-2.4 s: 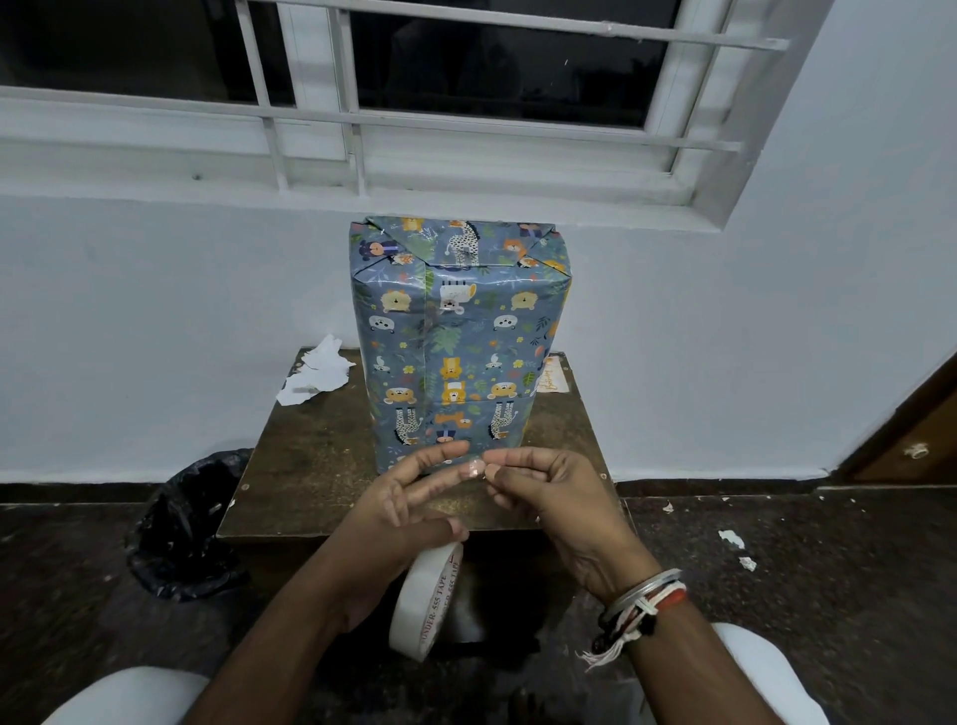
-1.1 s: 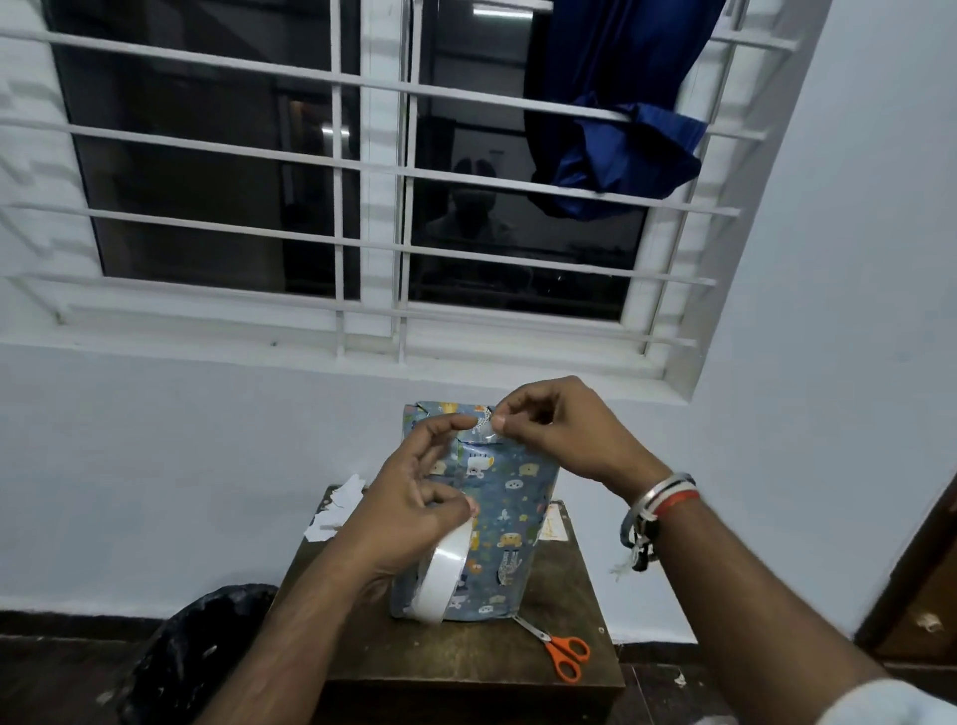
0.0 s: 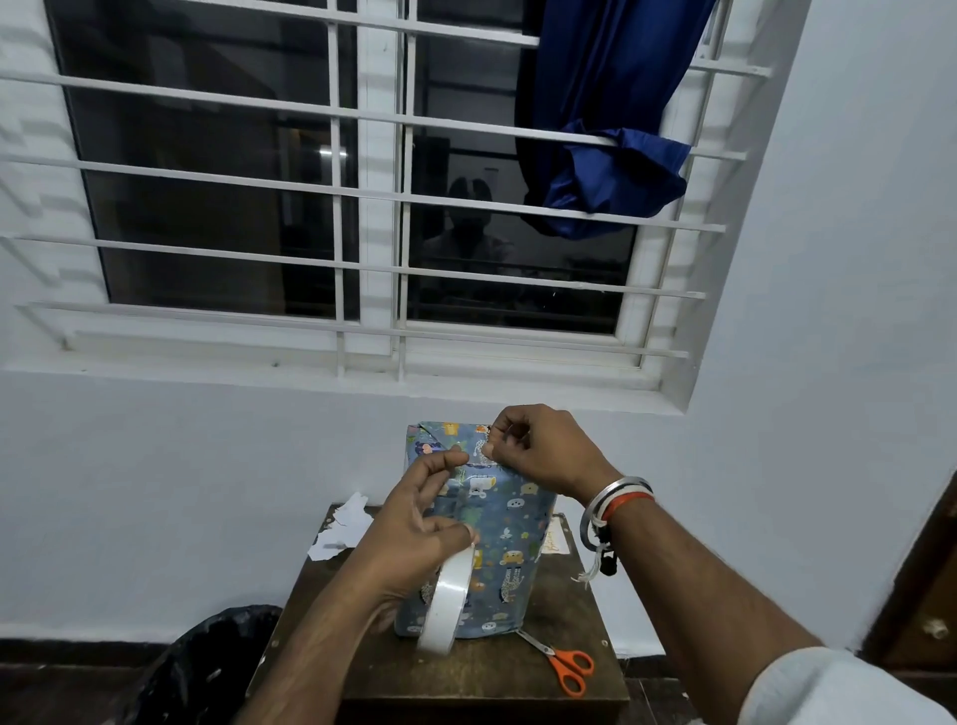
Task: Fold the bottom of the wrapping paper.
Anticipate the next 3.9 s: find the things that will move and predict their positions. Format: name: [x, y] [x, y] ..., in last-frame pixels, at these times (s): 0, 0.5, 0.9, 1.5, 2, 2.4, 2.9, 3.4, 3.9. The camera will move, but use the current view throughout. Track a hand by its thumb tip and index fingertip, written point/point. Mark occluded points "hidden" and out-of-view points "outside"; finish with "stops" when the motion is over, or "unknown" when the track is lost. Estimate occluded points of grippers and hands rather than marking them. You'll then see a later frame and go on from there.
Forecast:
roll of clear tape: [447, 598] [449, 618] outside outside outside outside outside outside outside
left hand: [477, 531]/[472, 460] [467, 545]/[442, 510] [478, 637]/[456, 610] [485, 681]/[472, 657] [509, 691]/[484, 657] [501, 689]/[484, 646] [501, 687]/[485, 631] [496, 692]/[490, 633] [487, 687]/[495, 626]
right hand: [487, 447]/[494, 449] [490, 456]/[483, 458] [472, 626]/[465, 627] [483, 686]/[477, 675] [496, 656]/[494, 664] [506, 643]/[504, 652] [504, 643]/[501, 648] [529, 636]/[548, 642] [572, 658]/[566, 652]

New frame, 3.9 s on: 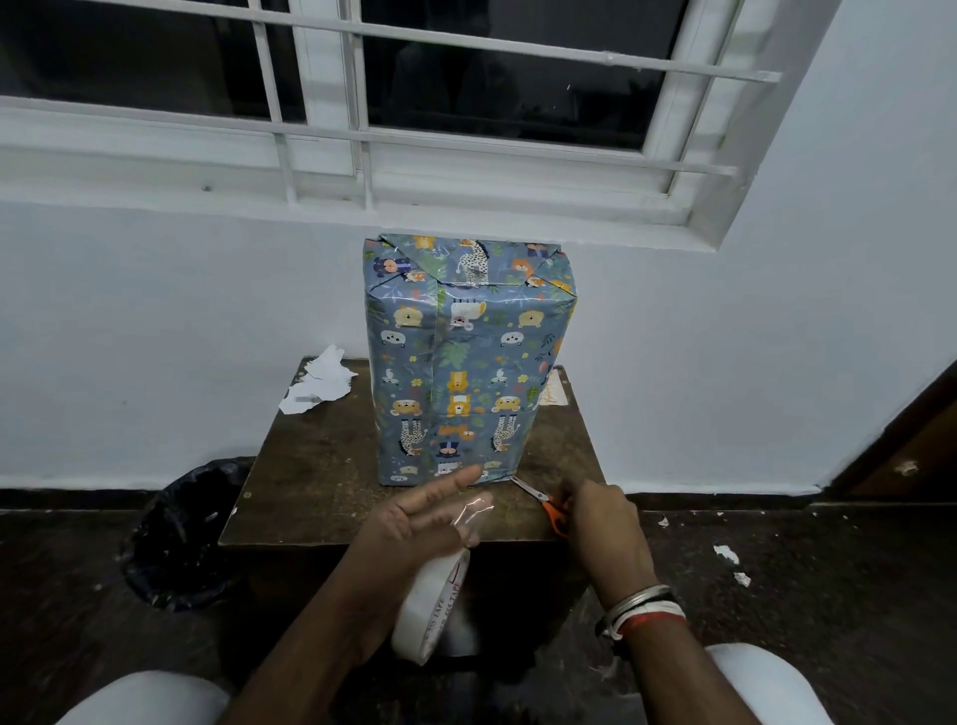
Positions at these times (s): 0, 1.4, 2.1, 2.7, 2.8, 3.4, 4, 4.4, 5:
roll of clear tape: [431, 607] [432, 623] [432, 629] [428, 599] [428, 597] [422, 597] [422, 605] [394, 556] [361, 441]
orange-handled scissors: [549, 505] [525, 575] [524, 579] [567, 504] [561, 506] [541, 500] [545, 509] [548, 518] [548, 518]
left hand: [477, 541]/[487, 479] [474, 559]/[496, 513] [474, 570]/[498, 508] [463, 537]/[466, 461] [467, 536]/[465, 457] [459, 533]/[457, 445] [471, 525]/[452, 413] [446, 457]/[425, 326] [401, 355]/[358, 207]
right hand: [569, 504]/[563, 498] [518, 594]/[510, 613] [520, 607]/[513, 615] [554, 524]/[583, 507] [559, 514]/[578, 501] [564, 492]/[563, 494] [467, 445]/[465, 435] [450, 370]/[469, 347] [429, 220]/[474, 185]

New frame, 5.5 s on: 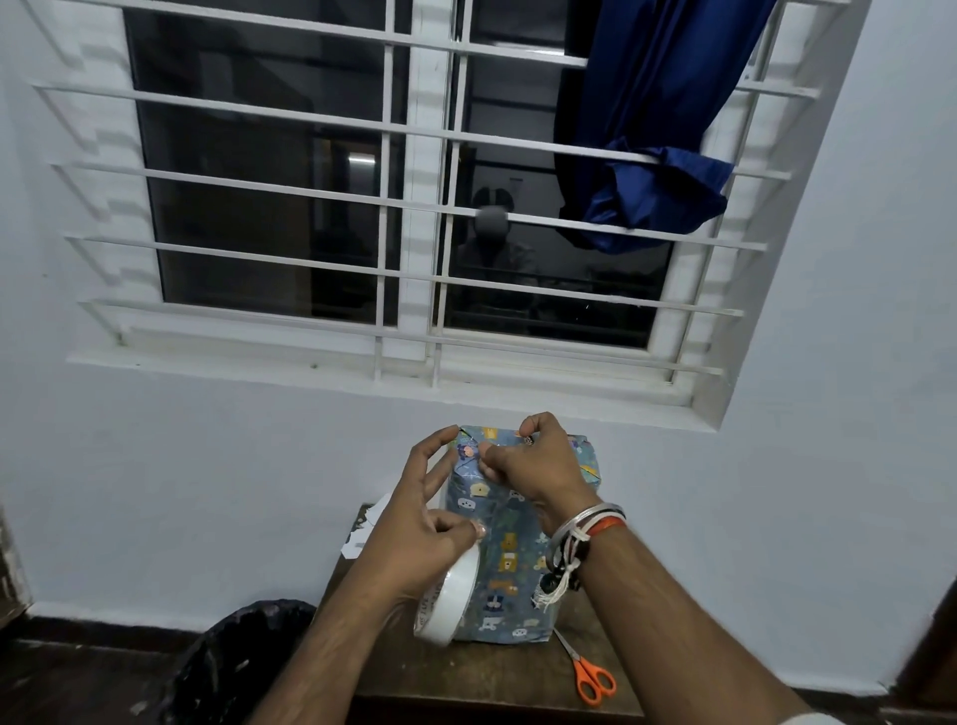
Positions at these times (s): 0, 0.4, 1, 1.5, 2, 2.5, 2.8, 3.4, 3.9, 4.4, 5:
roll of clear tape: [449, 592] [450, 596] [447, 597] [461, 596] [487, 696] outside outside outside outside outside outside
left hand: [477, 530]/[463, 432] [478, 534]/[465, 441] [474, 533]/[466, 451] [473, 524]/[458, 473] [491, 626]/[474, 610] [505, 662]/[494, 641] [533, 685]/[503, 652] [527, 676]/[507, 652] [530, 681]/[509, 622] [529, 675]/[512, 607] [512, 671]/[528, 627]
right hand: [484, 454]/[521, 435] [477, 455]/[514, 432] [473, 451]/[511, 432] [486, 452]/[506, 460] [519, 570]/[506, 575] [513, 660]/[507, 657] [526, 658]/[521, 661] [541, 641]/[538, 645] [535, 650]/[533, 637] [593, 667]/[595, 658] [574, 718]/[594, 708]

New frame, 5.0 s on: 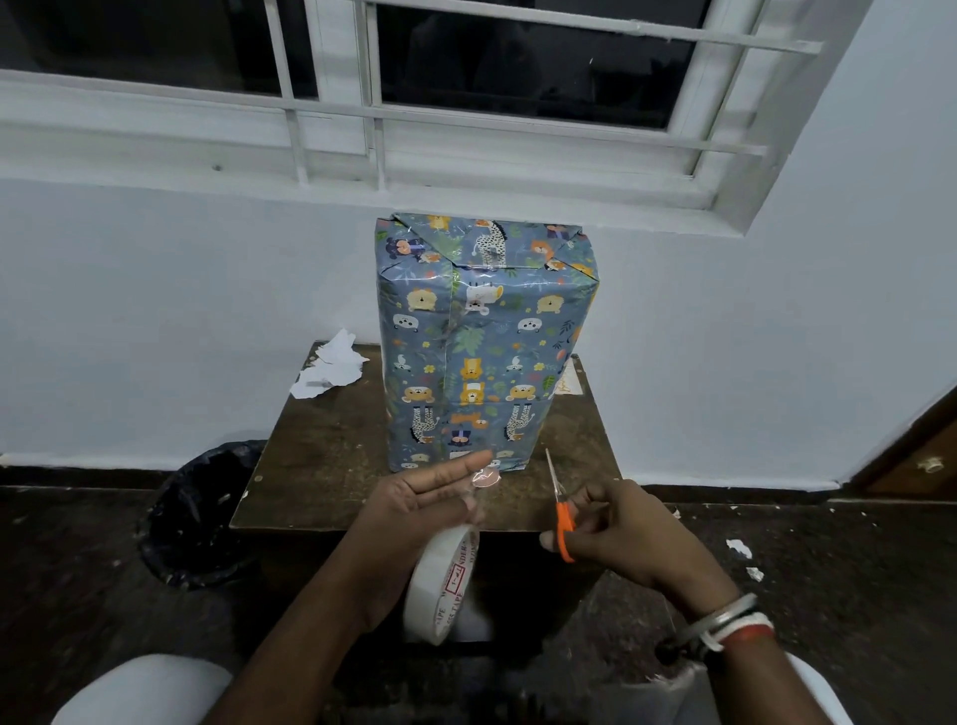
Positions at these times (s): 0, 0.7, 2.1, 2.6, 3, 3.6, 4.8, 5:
roll of clear tape: [443, 583] [446, 601] [445, 614] [440, 605] [444, 593] [444, 591] [451, 480] [500, 406]
orange-handled scissors: [562, 513] [541, 563] [545, 555] [547, 563] [583, 491] [555, 486] [579, 504] [579, 504]
left hand: [476, 508]/[495, 463] [488, 529]/[504, 488] [488, 543]/[510, 496] [480, 533]/[495, 469] [478, 522]/[481, 447] [482, 525]/[475, 436] [506, 372]/[484, 230] [553, 317]/[537, 161]
right hand: [548, 547]/[571, 535] [544, 578]/[542, 603] [539, 571]/[533, 592] [550, 588]/[534, 581] [570, 513]/[598, 498] [553, 471]/[560, 473] [612, 218]/[613, 233] [606, 190]/[606, 213]

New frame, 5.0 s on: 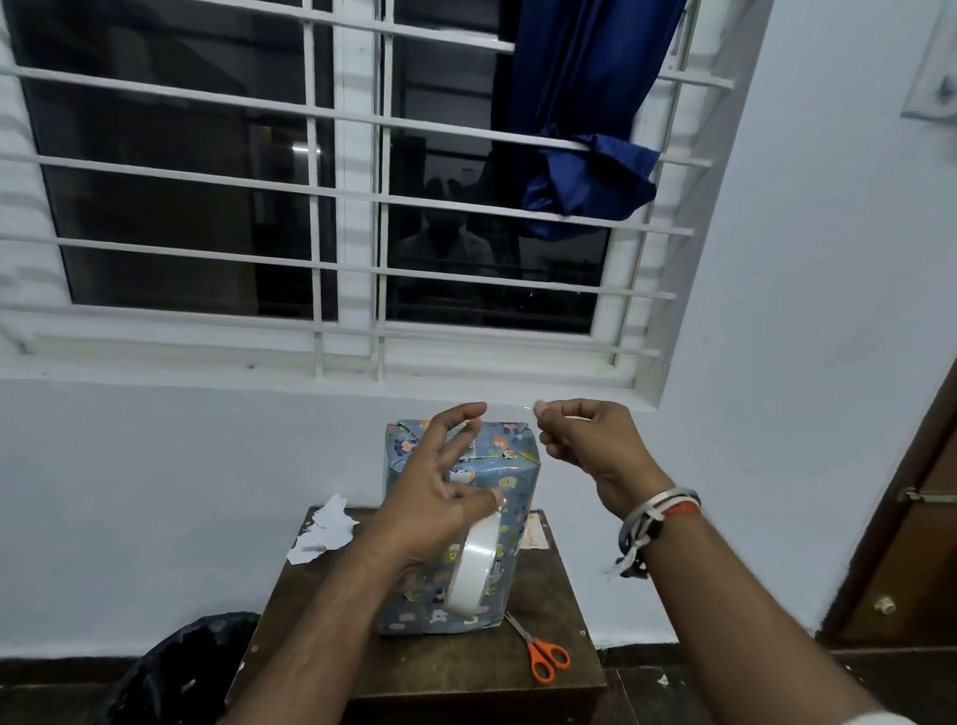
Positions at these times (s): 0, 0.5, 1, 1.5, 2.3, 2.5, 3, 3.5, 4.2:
roll of clear tape: [474, 562] [492, 580] [490, 580] [489, 579] [469, 598] [452, 664] outside outside outside
left hand: [506, 498]/[490, 408] [521, 516]/[498, 430] [519, 517]/[500, 438] [516, 518]/[495, 438] [488, 528]/[470, 464] [471, 586]/[443, 530] [469, 682]/[459, 625] [481, 681]/[455, 607] [469, 665]/[453, 589]
right hand: [535, 410]/[537, 424] [520, 439]/[526, 449] [509, 433]/[535, 452] [511, 427]/[529, 443] [534, 419]/[544, 446] [503, 514]/[493, 536] [467, 647]/[463, 653] [479, 631]/[478, 633] [543, 658]/[552, 647]

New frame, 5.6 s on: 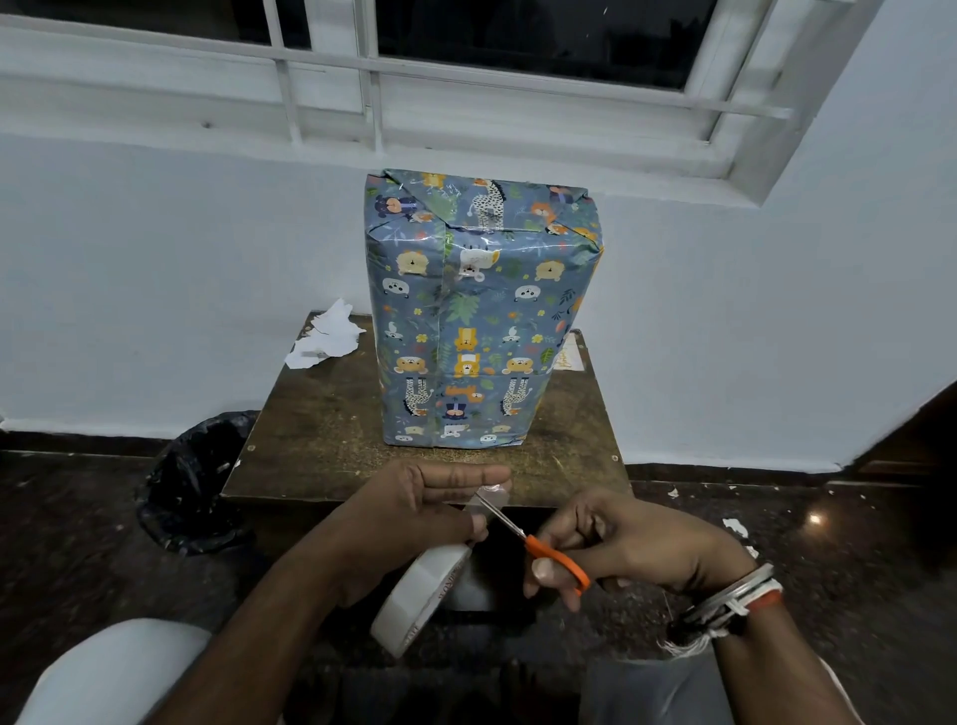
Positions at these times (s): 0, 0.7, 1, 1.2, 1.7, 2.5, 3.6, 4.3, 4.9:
roll of clear tape: [422, 599] [417, 601] [415, 600] [416, 598] [420, 588] [430, 594] [398, 415] [423, 433] [410, 414]
orange-handled scissors: [535, 546] [527, 556] [539, 526] [571, 486] [576, 474] hidden [580, 498] stops
left hand: [475, 528]/[502, 483] [474, 533]/[505, 468] [479, 534]/[503, 453] [479, 532]/[499, 439] [480, 518]/[480, 410] [492, 507]/[476, 370] [461, 315]/[405, 127] [486, 338]/[383, 102] [459, 317]/[374, 116]
right hand: [534, 566]/[529, 583] [529, 588]/[528, 589] [540, 559]/[540, 545] [561, 519]/[584, 498] [588, 477]/[600, 462] [499, 415]/[501, 412] [456, 200]/[471, 130] [435, 215]/[476, 143] [440, 216]/[485, 167]

